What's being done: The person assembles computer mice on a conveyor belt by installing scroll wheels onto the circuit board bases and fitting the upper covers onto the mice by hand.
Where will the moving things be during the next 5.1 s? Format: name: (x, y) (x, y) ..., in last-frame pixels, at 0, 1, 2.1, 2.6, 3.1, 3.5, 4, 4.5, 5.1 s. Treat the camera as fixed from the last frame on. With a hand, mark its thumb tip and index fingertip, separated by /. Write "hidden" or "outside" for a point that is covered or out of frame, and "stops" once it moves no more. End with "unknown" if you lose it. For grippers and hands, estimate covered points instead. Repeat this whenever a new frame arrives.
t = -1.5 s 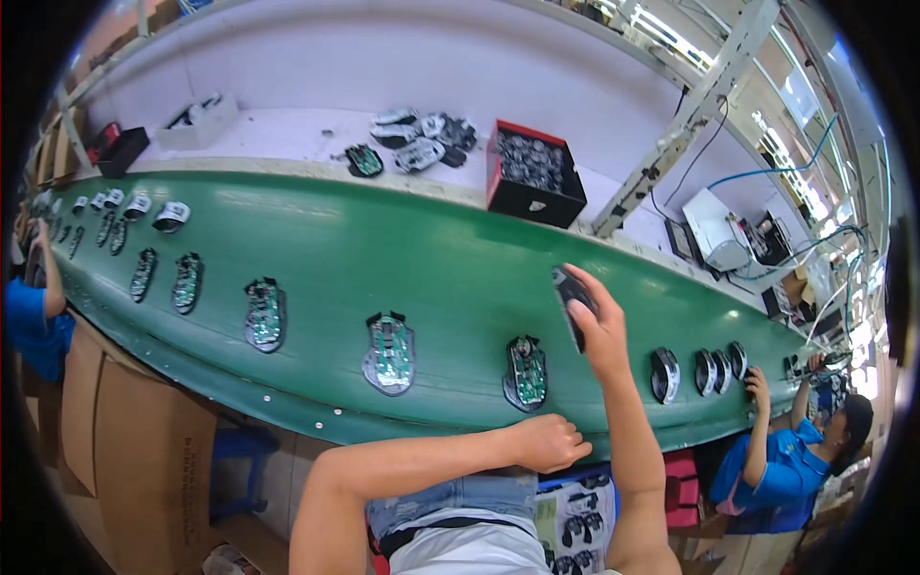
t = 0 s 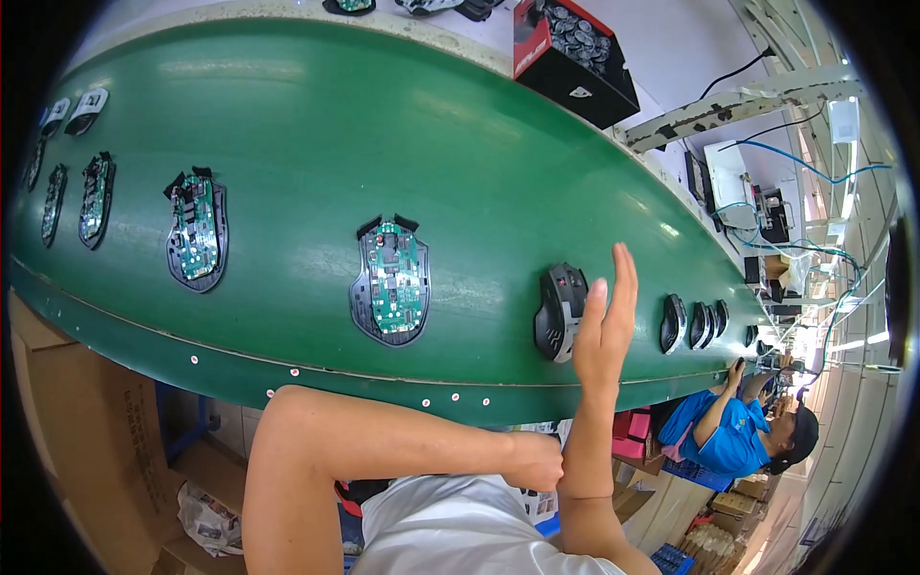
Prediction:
black and silver mouse cover: (561, 312) (624, 278) hidden hidden hidden (670, 301) stops
handful of black scroll wheels: hidden hidden hidden hidden (587, 57) (601, 80) (565, 223) (550, 235) (528, 233)
left hand: (525, 474)/(526, 472) (522, 454)/(527, 444) (357, 344)/(358, 343) (369, 347)/(375, 341) (372, 358)/(379, 353) (432, 299)/(436, 269) (558, 178)/(584, 193) (539, 176)/(564, 193) (538, 188)/(543, 212)
right hand: (600, 282)/(620, 249) (617, 275)/(639, 249) (546, 5)/(561, 5) (530, 29)/(541, 38) (590, 26)/(581, 28) (615, 50)/(596, 43) (558, 215)/(575, 190) (540, 254)/(584, 203) (546, 244)/(566, 213)

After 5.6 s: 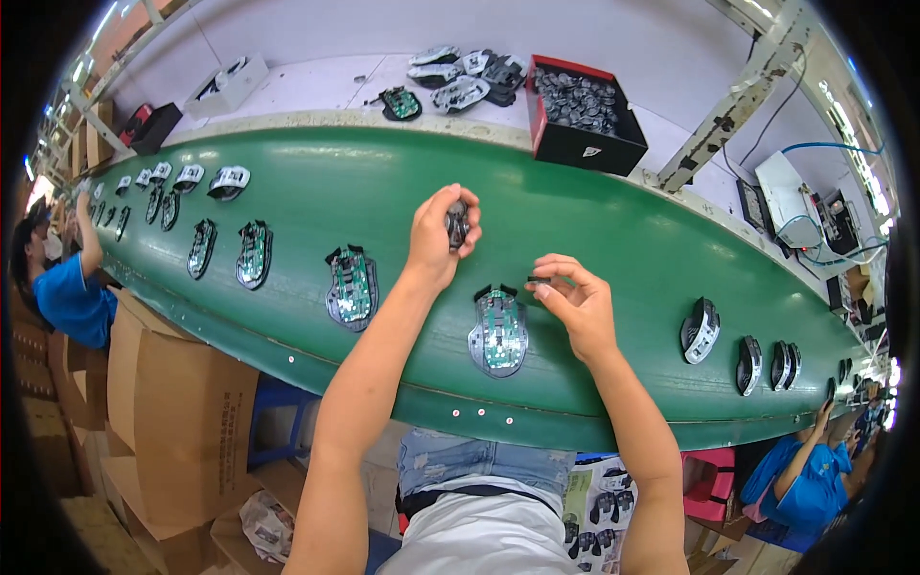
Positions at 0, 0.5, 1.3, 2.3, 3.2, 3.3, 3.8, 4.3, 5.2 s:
handful of black scroll wheels: (457, 226) (461, 222) (463, 225) (464, 225) (481, 233) (486, 240) (498, 253) (508, 264) (475, 256)
black scroll wheel: (539, 280) (520, 297) (506, 303) (523, 314) (533, 317) (518, 310) (537, 303) stops
left hand: (453, 186)/(470, 203) (459, 184)/(473, 202) (463, 188)/(476, 205) (466, 188)/(479, 206) (486, 197)/(496, 215) (490, 205)/(500, 223) (502, 213)/(532, 218) (527, 237)/(562, 229) (480, 221)/(534, 206)
right hand: (540, 290)/(538, 266) (511, 307)/(527, 278) (510, 315)/(511, 291) (531, 325)/(531, 302) (540, 329)/(537, 303) (524, 324)/(524, 298) (510, 253)/(505, 208) (540, 265)/(536, 245) (513, 256)/(500, 217)

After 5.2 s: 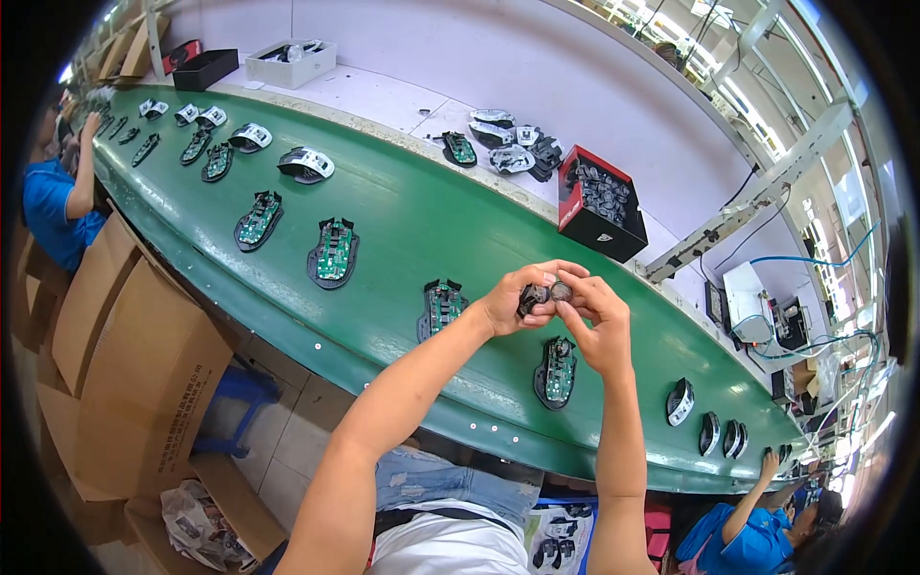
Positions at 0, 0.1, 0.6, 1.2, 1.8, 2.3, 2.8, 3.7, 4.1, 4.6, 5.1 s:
black and silver mouse cover: (306, 164) (306, 164) (306, 164) (306, 164) (306, 164) (360, 169) (609, 374) (599, 376) (588, 385) (585, 385) (597, 379)
handful of black scroll wheels: (532, 299) (532, 300) (421, 236) hidden hidden hidden hidden (474, 265) (477, 269) (478, 284) (480, 302)
black scroll wheel: (559, 290) (559, 291) (469, 283) (461, 298) (480, 305) stops
left hand: (550, 274)/(581, 273) (550, 273)/(584, 276) (423, 205)/(438, 203) (454, 220)/(454, 223) (460, 229)/(454, 226) (484, 242)/(477, 243) (479, 244)/(479, 255) (481, 248)/(481, 260) (485, 251)/(484, 264) (487, 254)/(485, 265) (516, 280)/(522, 272)
right hand: (562, 306)/(562, 275) (561, 308)/(561, 277) (464, 295)/(470, 267) (464, 305)/(464, 286) (322, 180)/(324, 152) (349, 180)/(350, 142) (597, 375)/(617, 351) (590, 374)/(607, 348) (603, 362)/(614, 347) (595, 358)/(593, 343) (501, 300)/(503, 268)

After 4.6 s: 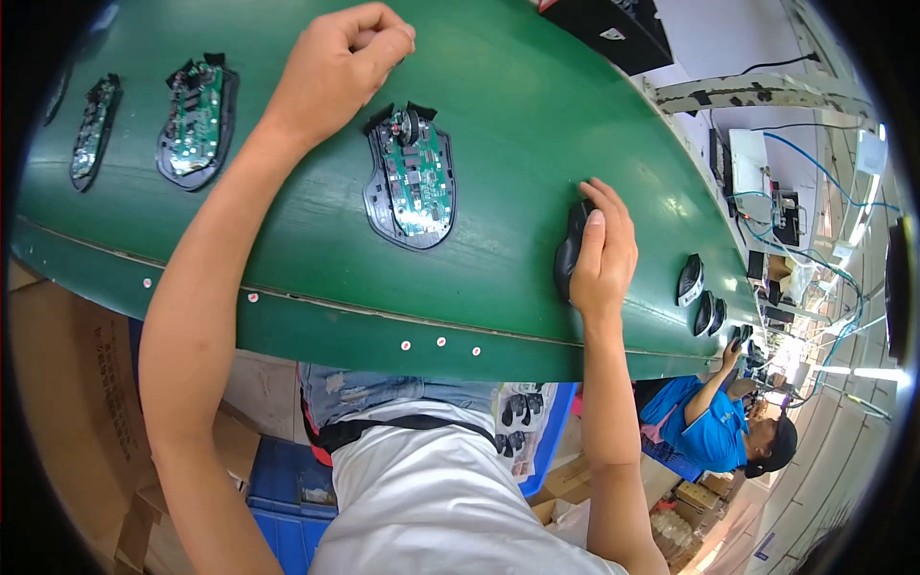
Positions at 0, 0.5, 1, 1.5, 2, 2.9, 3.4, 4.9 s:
black and silver mouse cover: (575, 252) (609, 242) stops
black and silver mouse cover: hidden hidden hidden hidden (135, 13) hidden (506, 389) (487, 202)
handful of black scroll wheels: (388, 89) (389, 123) (384, 86) hidden hidden hidden (442, 88) (447, 85)
left hand: (407, 35)/(406, 55) (464, 74)/(478, 62) (423, 36)/(451, 32) (409, 56)/(412, 39) (482, 99)/(484, 85) (465, 101)/(466, 94) (457, 91)/(449, 80) (456, 79)/(451, 68)
right hand: (594, 214)/(590, 188) (433, 115)/(434, 51) (429, 51)/outside unknown

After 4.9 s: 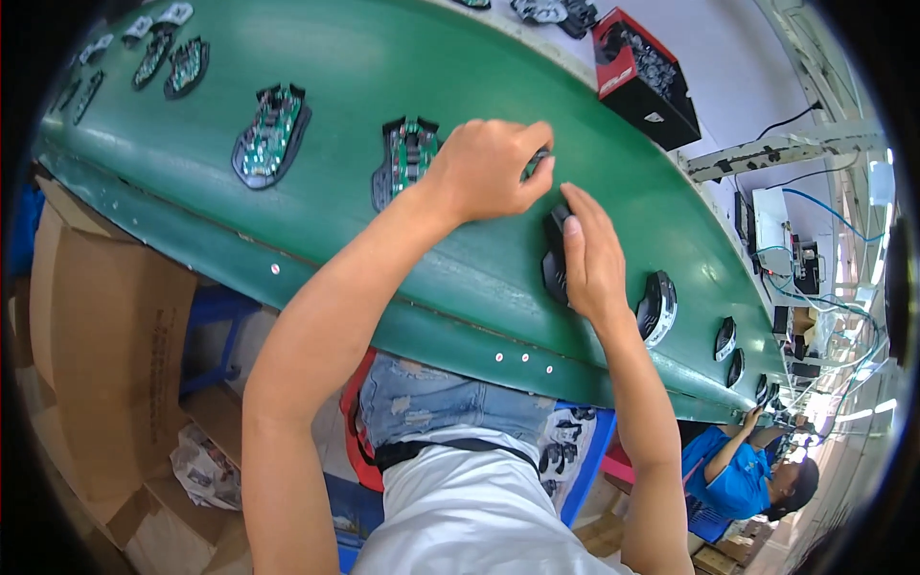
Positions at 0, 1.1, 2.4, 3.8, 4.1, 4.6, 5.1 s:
black and silver mouse cover: (561, 254) (566, 256) (696, 340) stops
left hand: (543, 159)/(540, 151) (537, 158)/(531, 151) (441, 105)/(433, 92) (592, 234)/(578, 219) (581, 241)/(568, 219) (590, 231)/(574, 219) (581, 223)/(569, 215)
right hand: (569, 222)/(567, 190) (556, 200)/(558, 172) (525, 464)/(537, 465) (559, 457)/(560, 454) stops

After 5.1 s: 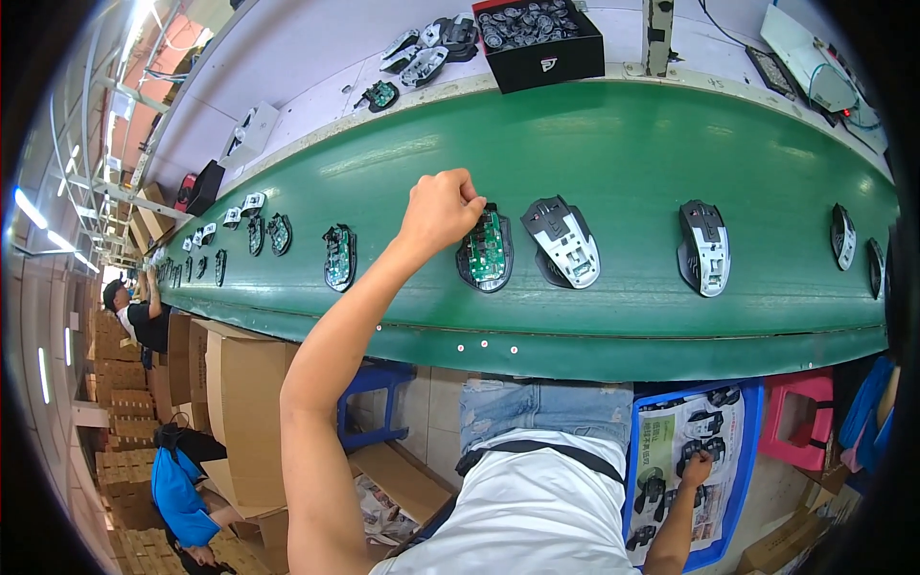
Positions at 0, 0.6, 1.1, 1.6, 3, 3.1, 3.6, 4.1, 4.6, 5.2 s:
left hand: (480, 202)/(465, 202) (477, 228)/(464, 217) (455, 253)/(471, 221) (462, 242)/(466, 216) (463, 220)/(461, 208) (465, 219)/(463, 209) (473, 218)/(461, 203) (473, 217)/(456, 201) (477, 228)/(459, 210) (484, 234)/(472, 214)

